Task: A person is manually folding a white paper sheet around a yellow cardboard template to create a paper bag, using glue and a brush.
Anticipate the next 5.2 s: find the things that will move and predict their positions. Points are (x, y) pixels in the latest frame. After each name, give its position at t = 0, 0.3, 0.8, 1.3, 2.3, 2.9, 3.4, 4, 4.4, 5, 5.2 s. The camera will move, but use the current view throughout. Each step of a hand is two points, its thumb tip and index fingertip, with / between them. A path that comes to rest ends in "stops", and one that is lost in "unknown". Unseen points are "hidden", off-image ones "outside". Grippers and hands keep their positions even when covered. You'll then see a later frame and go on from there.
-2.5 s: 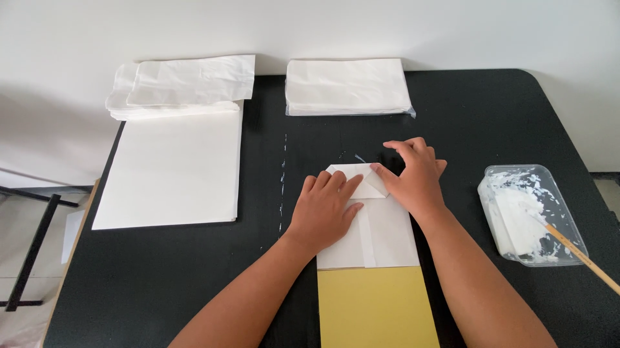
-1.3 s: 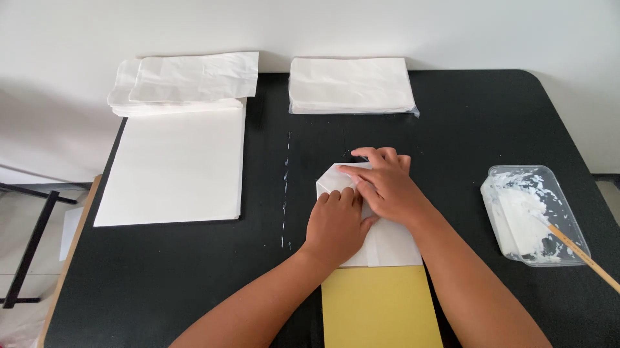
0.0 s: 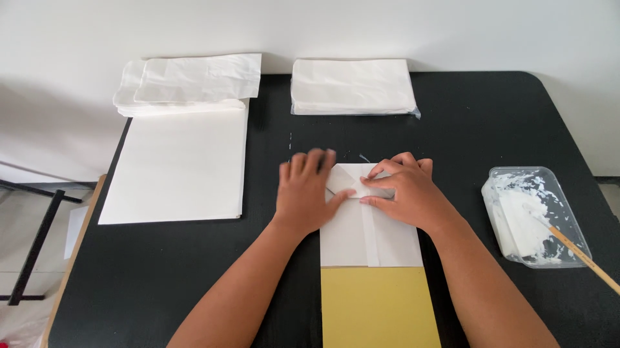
folded white paper bag: (369, 218) (369, 218) (367, 230) (363, 232) (371, 211) (418, 135) (379, 131) (361, 120) (371, 127) (422, 120) (417, 106)
yellow cardboard template: (375, 289) (375, 289) (372, 301) (363, 303) (351, 287) (314, 161) (268, 148) (236, 131) (251, 132) (255, 117) (229, 110)
left hand: (350, 195)/(334, 161) (354, 201)/(354, 181) (351, 184)/(355, 176) (347, 183)/(348, 167) (335, 152)/(343, 147) (325, 223)/(320, 190) (281, 200)/(275, 170) (244, 195)/(252, 173) (244, 175)/(255, 186) (216, 150)/(241, 136) (194, 144)/(220, 127)
right hand: (367, 200)/(364, 188) (367, 199)/(365, 185) (368, 185)/(362, 183) (361, 194)/(364, 177) (395, 169)/(395, 149) (482, 133)/(484, 127) (453, 134)/(446, 131) (434, 141)/(427, 140) (442, 139)/(439, 137) (485, 126)/(502, 118) (480, 123)/(477, 111)

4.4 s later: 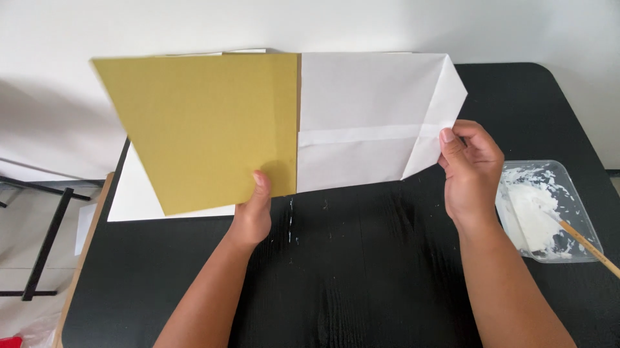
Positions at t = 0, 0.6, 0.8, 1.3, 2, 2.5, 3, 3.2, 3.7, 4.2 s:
folded white paper bag: (378, 121) (430, 113) (424, 98) (472, 73) (536, 88) (530, 85) (521, 83) (513, 92) stops
yellow cardboard template: (257, 128) (261, 113) (235, 106) (216, 107) (238, 114) (246, 118) (253, 122) (256, 123) (307, 144) (388, 208)
left hand: (250, 171)/(261, 182) (222, 146)/(247, 132) (200, 141)/(226, 123) (191, 143)/(205, 125) (203, 148)/(213, 132) unknown
right hand: (450, 133)/(447, 130) (494, 119)/(513, 110) (489, 115)/(487, 103) (504, 110)/(509, 99) (529, 105)/(578, 97) (515, 123)/(531, 116) (506, 119)/(544, 95) (515, 110)/(550, 92) (401, 150)/(384, 150) (427, 156)/(420, 146)

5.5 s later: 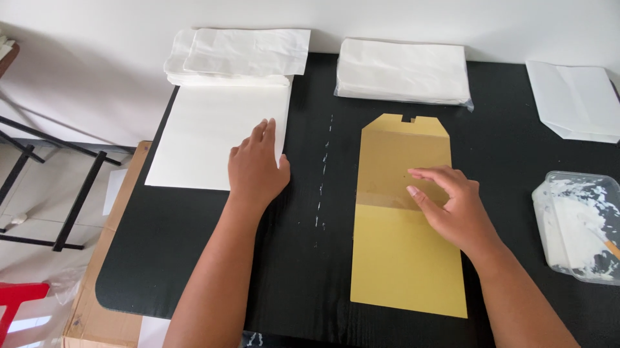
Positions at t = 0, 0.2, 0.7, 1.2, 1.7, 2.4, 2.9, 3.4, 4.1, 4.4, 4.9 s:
white paper sheet: (219, 135) (219, 135) (221, 133) (217, 128) (228, 141) (234, 131) (236, 133) (236, 127) (305, 175) (381, 203) (438, 144)
left hand: (282, 159)/(272, 124) (278, 158)/(271, 124) (261, 150)/(262, 117) (259, 139)/(260, 102) (234, 97)/(235, 64) (230, 83)/(247, 74) (236, 83)/(232, 82) (224, 60)/(242, 56) (233, 84)/(246, 53) (256, 108)/(266, 61) (279, 165)/(322, 151)
right hand: (413, 191)/(409, 176) (411, 192)/(408, 176) (411, 191)/(407, 176) (361, 190)/(353, 163) (266, 143)/(256, 124) (282, 138)/(279, 138) (285, 136)/(274, 136) (290, 132)/(277, 134) (408, 175)/(380, 175) (495, 173)/(509, 152) (571, 141)/(563, 143)

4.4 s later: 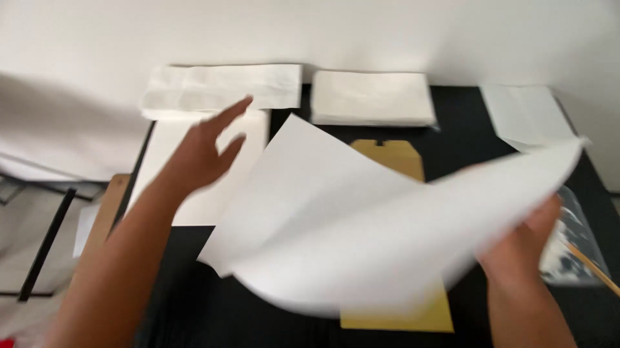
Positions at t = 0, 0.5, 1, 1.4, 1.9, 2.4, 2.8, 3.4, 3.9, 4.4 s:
yellow cardboard template: (392, 166) (392, 166) (392, 166) (392, 166) (392, 166) (392, 166) (403, 249) (398, 237) (422, 209) (491, 219)
white paper sheet: (368, 227) (423, 169) (357, 163) (361, 223) (382, 238) (376, 257) (315, 174) (243, 135) (195, 126) (276, 145)
left hand: (243, 142)/(251, 99) (268, 196)/(309, 178) (253, 180)/(315, 169) (242, 162)/(302, 161) (308, 210)/(317, 204) (310, 210)/(310, 188) (215, 144)/(222, 148) (167, 149)/(172, 152) (158, 168)/(155, 167) (274, 168)/(273, 157)
right hand: (469, 194)/(479, 174) (533, 161)/(527, 162) (475, 181)/(494, 163) (464, 181)/(475, 163) (485, 177)/(480, 169) (468, 179)/(442, 169) (409, 200)/(432, 160) (409, 165)/(420, 145) (490, 126)/(508, 122) (591, 112)/(562, 81)

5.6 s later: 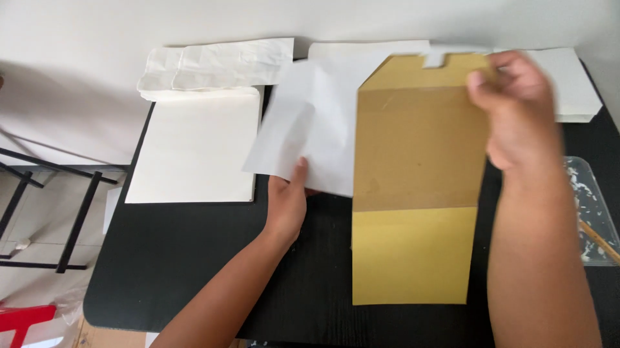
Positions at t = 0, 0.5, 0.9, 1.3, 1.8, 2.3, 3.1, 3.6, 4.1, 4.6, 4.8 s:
yellow cardboard template: (418, 189) (399, 213) (416, 215) (417, 205) (420, 203) (407, 204) (389, 212) (391, 218) stops
white paper sheet: (325, 126) (314, 168) (330, 161) (323, 144) (337, 167) (326, 155) (323, 174) (324, 152) (310, 144) stops
left hand: (299, 158)/(297, 144) (275, 192)/(259, 149) (344, 253)/(366, 195) (364, 204)/(364, 169) (340, 128)/(313, 95) (299, 100)/(297, 98) (318, 157)/(311, 115) (337, 202)/(339, 161) (330, 194)/(329, 160) stops
right hand: (471, 79)/(487, 67) (411, 116)/(414, 108) (444, 90)/(446, 88) (452, 85)/(458, 82) (456, 88)/(462, 86) (438, 98)/(438, 98) (409, 121)/(414, 107) (417, 135)/(423, 111) (381, 182)/(381, 153) (383, 189)/(385, 156) (383, 187)/(384, 154)

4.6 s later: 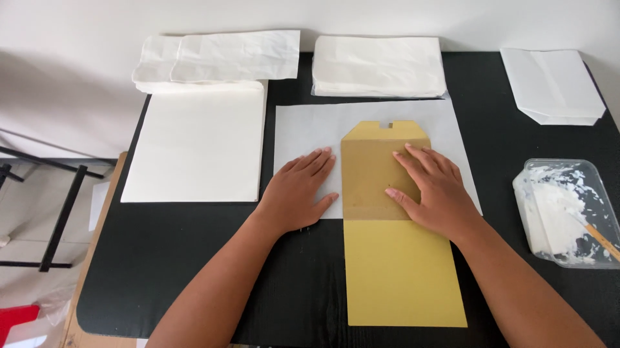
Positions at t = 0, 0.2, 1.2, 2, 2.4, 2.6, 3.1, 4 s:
yellow cardboard template: (396, 220) (396, 221) (393, 217) (393, 218) (393, 219) (393, 219) (388, 222) (382, 222)
left hand: (334, 197)/(334, 160) (334, 198)/(333, 160) (406, 338)/(426, 263) (403, 337)/(419, 260) (399, 342)/(417, 262) (403, 321)/(412, 248) (381, 282)/(385, 212) (371, 285)/(375, 211)
right hand: (392, 192)/(393, 158) (392, 190)/(393, 156) (442, 168)/(423, 147) (433, 170)/(422, 144) (431, 171)/(419, 146) (431, 172)/(420, 146) (431, 171)/(427, 144) (432, 172)/(430, 142)

